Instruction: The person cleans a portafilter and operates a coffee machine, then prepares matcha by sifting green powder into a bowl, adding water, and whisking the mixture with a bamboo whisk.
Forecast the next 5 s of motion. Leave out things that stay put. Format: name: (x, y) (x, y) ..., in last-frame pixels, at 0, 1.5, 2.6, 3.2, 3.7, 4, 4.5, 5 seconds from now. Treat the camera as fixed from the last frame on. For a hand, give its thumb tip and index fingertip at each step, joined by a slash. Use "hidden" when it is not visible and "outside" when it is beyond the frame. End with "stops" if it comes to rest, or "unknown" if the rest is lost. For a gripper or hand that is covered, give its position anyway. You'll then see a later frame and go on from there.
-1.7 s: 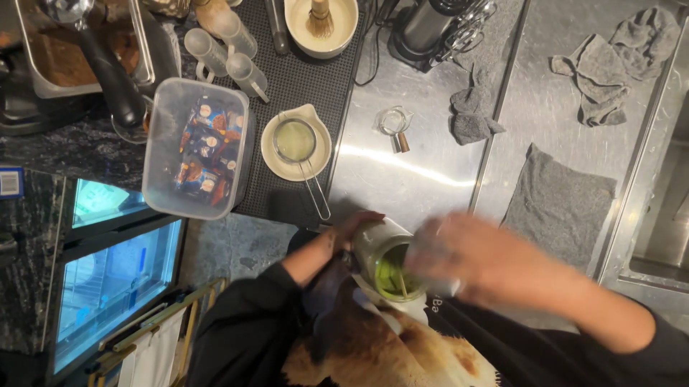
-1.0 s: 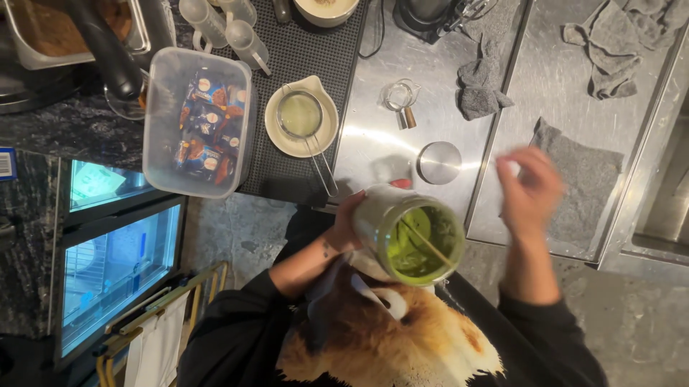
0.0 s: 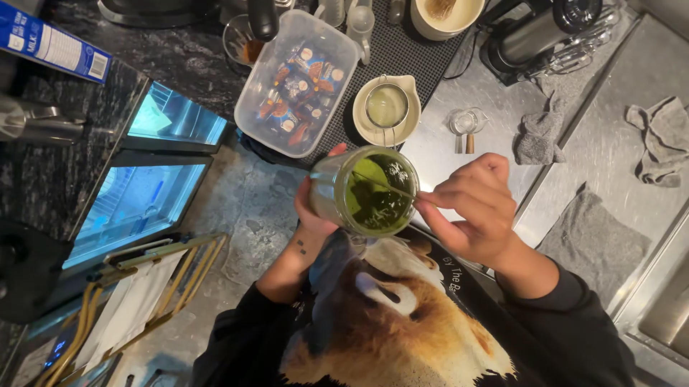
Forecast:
glass jar of green matcha powder: (364, 191) (364, 159) (352, 182) (346, 183) (347, 187) (348, 185) (351, 175) (357, 168)
thin bamboo matcha scoop: (390, 190) (434, 123) (439, 102) (417, 131) (413, 185) (383, 181) (403, 156) (419, 143)
left hand: (305, 179)/(342, 143) (308, 162)/(334, 141) (299, 174)/(327, 163) (290, 172)/(321, 167) (293, 182)/(322, 156) (294, 182)/(321, 151) (296, 174)/(321, 149) (301, 167)/(327, 147)
right hand: (418, 198)/(421, 201) (494, 98)/(503, 127) (486, 85)/(489, 108) (433, 152)/(432, 148) (439, 196)/(441, 197) (405, 182)/(413, 194) (442, 142)/(452, 166) (469, 128)/(475, 153)

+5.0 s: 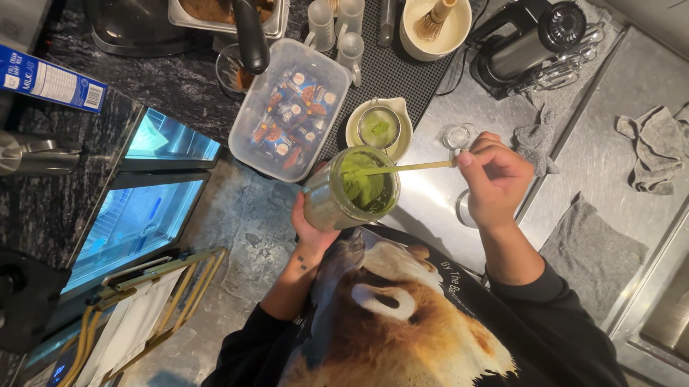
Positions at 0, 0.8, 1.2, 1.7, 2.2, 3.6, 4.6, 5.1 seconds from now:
glass jar of green matcha powder: (352, 188) (337, 211) (333, 210) (335, 210) (341, 206) (335, 199) (374, 264) (412, 279)
thin bamboo matcha scoop: (411, 167) (414, 147) (409, 157) (393, 220) (375, 200) (406, 156) (417, 252) (422, 295)
left hand: (296, 189)/(322, 168) (289, 202)/(316, 180) (285, 207)/(311, 179) (282, 206)/(311, 175) (288, 206)/(313, 174) (285, 199)/(313, 190) (338, 226)/(372, 207) (381, 236)/(414, 225)
right hand: (459, 152)/(466, 176) (430, 156)/(435, 168) (423, 182)/(423, 179) (417, 236)/(419, 235) (400, 197)/(409, 211) (418, 178)/(420, 175) (428, 321)/(409, 290) (453, 213)/(498, 179)

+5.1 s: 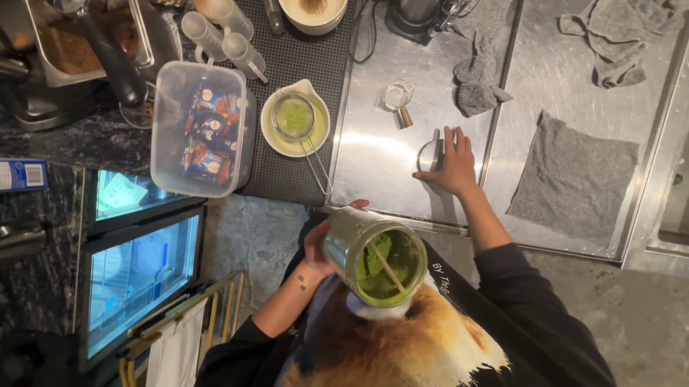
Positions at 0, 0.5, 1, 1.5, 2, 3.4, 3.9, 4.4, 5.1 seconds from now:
glass jar of green matcha powder: (374, 256) (389, 238) (371, 261) (377, 268) (382, 279) (436, 231) (566, 99) (655, 9) (462, 145)
round silver jar lid: (435, 157) (470, 230) (392, 302) (394, 330) (400, 355) (475, 244) hidden hidden (486, 133)
thin bamboo matcha scoop: (388, 269) (405, 250) hidden hidden hidden hidden hidden hidden hidden
left hand: (327, 224)/(366, 202) (340, 208)/(379, 185) (343, 223)/(383, 214) (380, 226)/(387, 247) (399, 233)/(391, 263) (397, 168)/(440, 171) (384, 158)/(385, 135) (296, 184)/(300, 199) (306, 169)/(318, 185)
right hand: (414, 177)/(449, 128) (458, 286)/(459, 217) (397, 338)/(368, 297) (403, 363)/(365, 341) outside/(371, 365) (472, 290)/(550, 220) unknown

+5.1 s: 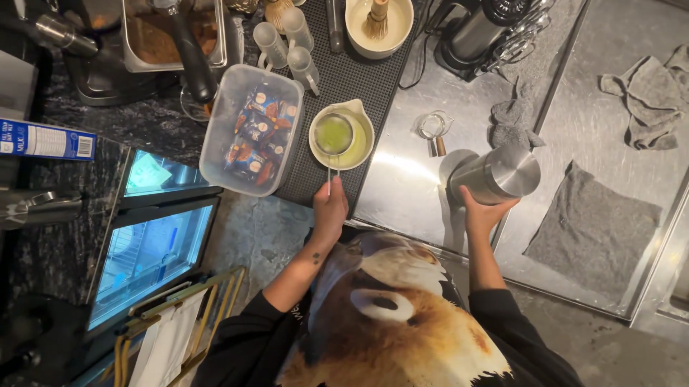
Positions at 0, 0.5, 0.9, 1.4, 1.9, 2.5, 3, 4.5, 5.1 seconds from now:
glass jar of green matcha powder: (488, 178) (480, 186) (480, 186) (480, 186) (480, 186) (480, 186) (480, 186) (432, 215) (395, 185)
round silver jar lid: (514, 171) (506, 186) (506, 186) (506, 186) (506, 186) (506, 186) (506, 186) (457, 193) (473, 189)
thin bamboo matcha scoop: hidden hidden hidden hidden hidden hidden hidden (434, 225) (419, 202)
left hand: (336, 178)/(344, 195) (337, 181)/(336, 205) (334, 183)/(330, 205) (334, 179)/(330, 202) (335, 172)/(336, 195) (341, 175)/(351, 189) (362, 173)/(363, 178) (429, 247)/(442, 190) (405, 236)/(388, 190)
right hand: (455, 188)/(521, 186) (446, 192)/(495, 191) (447, 192)/(493, 191) (447, 196)/(493, 192) (476, 202)/(536, 177) (474, 202)/(536, 176) (474, 201)/(534, 174) (464, 207)/(442, 179) (471, 187)/(484, 174)

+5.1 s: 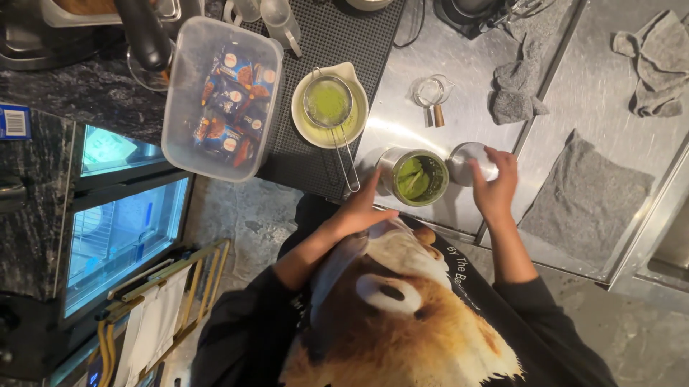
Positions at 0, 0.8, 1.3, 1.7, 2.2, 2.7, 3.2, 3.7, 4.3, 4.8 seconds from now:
thin bamboo matcha scoop: (415, 180) (442, 176) (435, 187) (463, 179) (355, 124) (358, 112) (353, 118) (354, 113) (352, 128) (350, 121)
left hand: (399, 217)/(381, 167) (342, 157)/(352, 157) (339, 159)/(346, 161) (332, 161)/(340, 166) (323, 166)/(331, 173) (322, 165)/(330, 174) (315, 160)/(321, 170) stops
right hand: (470, 162)/(485, 148) (451, 187)/(451, 185) (449, 209)/(443, 205) (499, 201)/(493, 197) (371, 153)/(365, 146) (376, 127)/(369, 120) (372, 131)/(364, 126) (368, 128)/(361, 124) (368, 136)/(361, 135) (359, 124)/(355, 130)

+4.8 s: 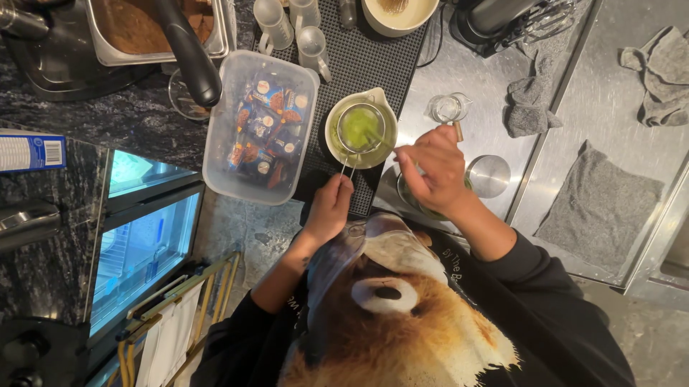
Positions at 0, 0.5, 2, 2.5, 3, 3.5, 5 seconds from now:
thin bamboo matcha scoop: (388, 146) (387, 141) (372, 145) (381, 142) (379, 151) (373, 151) (381, 144)
right hand: (402, 152)/(397, 156) (401, 149)/(399, 151) (383, 175)/(380, 168) (394, 158)/(395, 153) (387, 163)/(390, 160) (388, 162)/(391, 162) (390, 156)/(400, 163)

